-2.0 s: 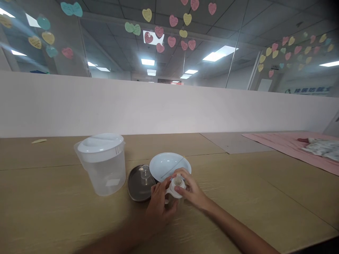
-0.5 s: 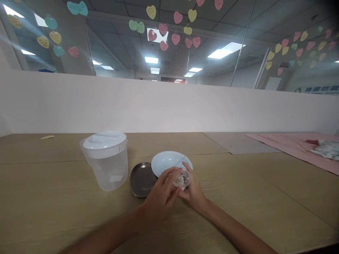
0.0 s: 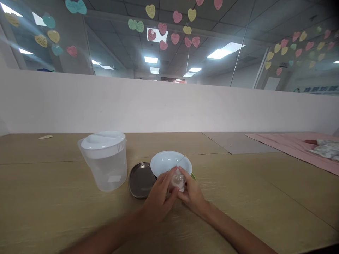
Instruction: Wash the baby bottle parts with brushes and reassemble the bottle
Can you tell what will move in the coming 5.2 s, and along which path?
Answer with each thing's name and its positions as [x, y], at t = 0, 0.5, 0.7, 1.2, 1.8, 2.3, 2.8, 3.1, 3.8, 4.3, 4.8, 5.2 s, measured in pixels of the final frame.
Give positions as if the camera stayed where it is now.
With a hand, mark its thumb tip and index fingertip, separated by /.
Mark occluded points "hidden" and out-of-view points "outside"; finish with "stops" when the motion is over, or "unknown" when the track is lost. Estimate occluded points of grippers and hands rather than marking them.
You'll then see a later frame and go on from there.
clear dome bottle cap: [179, 179] [178, 180] [177, 181] [183, 182] [197, 177] [166, 171] stops
clear baby bottle with white handles: [175, 191] [175, 191] [174, 192] [176, 195] [180, 197] stops
white screw ring: [178, 184] [177, 184] [177, 185] [180, 188] [182, 189] [181, 188] [182, 187] [180, 186] [179, 185] [186, 182] [204, 157] [186, 167]
clear silicone nipple: hidden hidden hidden hidden [182, 184] [182, 181] [182, 181] [181, 180] [180, 180] [194, 181] [212, 160] [193, 168]
bottle straw with weighted ball: hidden hidden hidden hidden hidden hidden hidden hidden hidden hidden [187, 164] [177, 170]
left hand: [177, 188]/[179, 169] [177, 188]/[177, 167] [178, 194]/[175, 168] [179, 207]/[172, 177] [181, 209]/[177, 181] [181, 209]/[176, 181] [180, 209]/[176, 180] [178, 208]/[173, 178] [179, 209]/[172, 179] [180, 211]/[173, 179] stops
right hand: [174, 189]/[176, 169] [174, 188]/[175, 169] [173, 190]/[175, 170] [180, 189]/[179, 172] [189, 186]/[190, 180] [188, 178]/[176, 173] [178, 190]/[178, 184] [179, 194]/[175, 171] [185, 190]/[182, 157] [185, 197]/[177, 176] [200, 162]/[198, 150] [183, 172]/[181, 164]

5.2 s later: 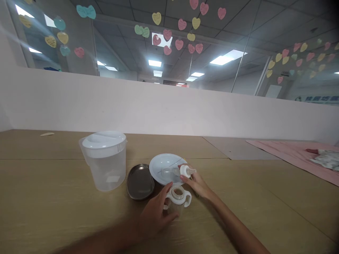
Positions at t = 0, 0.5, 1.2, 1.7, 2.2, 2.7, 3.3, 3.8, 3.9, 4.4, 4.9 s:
white screw ring: [184, 171] [187, 169] [192, 160] [182, 172] [175, 175] stops
bottle straw with weighted ball: [175, 173] [170, 168] [162, 160] [167, 177] stops
translucent lidded pitcher: [106, 160] [106, 160] [106, 160] [106, 160] [106, 160] [130, 152] [132, 149] [135, 147] [136, 147] [144, 150] [158, 168]
left hand: [177, 215]/[172, 185] [185, 201]/[179, 164] [167, 155]/[164, 162] [129, 130]/[126, 124] [99, 133]/[98, 132] [133, 133]/[125, 125] [143, 135]/[137, 123] [147, 137]/[141, 124] [146, 137]/[141, 123] [147, 136]/[140, 121] [157, 139]/[152, 130]
right hand: [182, 175]/[180, 167] [182, 173]/[183, 160] [182, 165]/[185, 156] [182, 175]/[181, 168] [181, 176]/[178, 171] [191, 162]/[194, 167] [200, 163]/[204, 164] [201, 163]/[203, 163] [201, 162]/[202, 162] [202, 164]/[199, 160] [202, 165]/[208, 169]

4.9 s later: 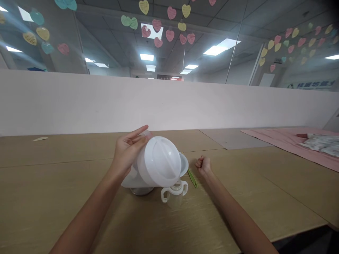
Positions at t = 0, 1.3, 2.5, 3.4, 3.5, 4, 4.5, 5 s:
bottle straw with weighted ball: [166, 172] [166, 172] [166, 172] [167, 165] [164, 159] [160, 152] [157, 154] [150, 140]
translucent lidded pitcher: [153, 164] [114, 153] [103, 158] stops
yellow sponge brush with green handle: [192, 177] [192, 177] [192, 177] [192, 177] [195, 179] [185, 145] [170, 153] [169, 163]
left hand: [152, 136]/[147, 127] [89, 134]/[82, 132] [113, 127]/[116, 123] [174, 165]/[171, 161] [171, 159]/[166, 148] [164, 150]/[159, 143] [160, 147]/[155, 140] [147, 135]/[145, 127]
right hand: [199, 158]/[205, 161] [199, 159]/[197, 154] [198, 159]/[196, 160] [187, 167]/[189, 172] [189, 167]/[191, 169] [191, 153]/[190, 151] [184, 158]/[180, 154] [181, 165]/[177, 163]

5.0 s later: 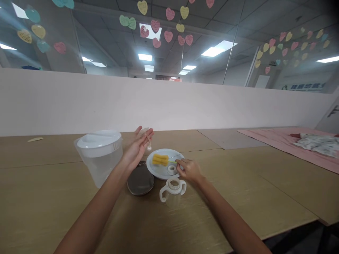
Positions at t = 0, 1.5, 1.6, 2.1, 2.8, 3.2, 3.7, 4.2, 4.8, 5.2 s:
clear dome bottle cap: hidden hidden hidden [155, 148] [158, 156] [166, 155] [138, 157] [137, 161] [136, 168] [136, 168]
bottle straw with weighted ball: [148, 140] [139, 184] stops
yellow sponge brush with green handle: [168, 161] [177, 153] [177, 152] [176, 153] [173, 160] [177, 157] [171, 156] [171, 156] [173, 155] [175, 156]
right hand: [179, 164]/[175, 163] [188, 159]/[186, 158] [188, 159]/[186, 157] [187, 161]/[183, 160] [182, 165]/[177, 158] [183, 163]/[178, 159] [180, 161]/[178, 159] [180, 161]/[178, 160] [182, 160]/[180, 158] [183, 160]/[182, 161]

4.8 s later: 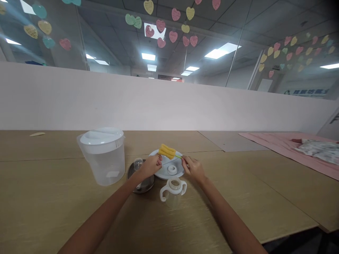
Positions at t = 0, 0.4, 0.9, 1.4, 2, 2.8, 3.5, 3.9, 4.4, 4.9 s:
white screw ring: [172, 169] [172, 169] [172, 169] [172, 169] [163, 170] [159, 156] [157, 147] [141, 163] [136, 175] [139, 175]
clear silicone nipple: hidden [159, 154] [158, 149] [137, 173] hidden hidden [137, 176] [137, 176] hidden hidden
yellow sponge brush with green handle: [174, 155] [176, 156] [175, 158] [181, 157] [178, 168] [178, 155] [177, 157] [181, 152] [179, 154] [179, 154]
left hand: [160, 165]/[162, 162] [157, 151]/[159, 150] [153, 147]/[154, 146] [135, 170]/[137, 171] [162, 172]/[161, 169] [164, 163]/[161, 152] [160, 148]/[155, 145] [143, 164]/[144, 164] [135, 181]/[136, 175] [137, 180]/[138, 173]
right hand: [183, 160]/[181, 159] [185, 161]/[183, 162] [186, 163]/[182, 161] [195, 159]/[191, 161] [189, 162]/[189, 167] [188, 157]/[186, 161] [185, 158]/[186, 164] [189, 155]/[190, 162] stops

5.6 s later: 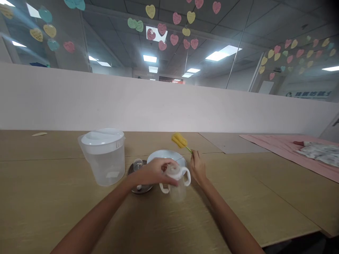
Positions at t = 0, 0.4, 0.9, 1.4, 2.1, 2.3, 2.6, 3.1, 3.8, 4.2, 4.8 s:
clear baby bottle with white handles: [176, 181] [154, 148] [156, 156] [161, 154] [176, 192] stops
bottle straw with weighted ball: [139, 186] [139, 186] [139, 186] [139, 186] [139, 186] [139, 186] [139, 186] [139, 186] [141, 180] [146, 147] [157, 155]
yellow sponge brush with green handle: [185, 146] [180, 145] [170, 163] [193, 156] [192, 181] stops
thin wire straw brush: [169, 164] [169, 164] [169, 164] [169, 164] [169, 164] [169, 164] [171, 164] [173, 166] [183, 161] [176, 147] [185, 127]
left hand: [180, 191]/[181, 170] [161, 154]/[157, 139] [162, 160]/[169, 155] [167, 160]/[163, 141] [166, 177]/[166, 162] [141, 172]/[141, 171] [137, 174]/[138, 172] [136, 175]/[140, 174] [142, 169]/[145, 168] [148, 150]/[148, 153] [161, 154]/[164, 155]
right hand: [194, 157]/[189, 153] [190, 158]/[185, 152] [178, 166]/[174, 161] [198, 162]/[197, 164] [188, 169]/[192, 175] [188, 161]/[188, 165] [183, 160]/[182, 156] [186, 160]/[184, 159] [193, 153]/[192, 153] [177, 141]/[177, 137] [189, 127]/[184, 131]

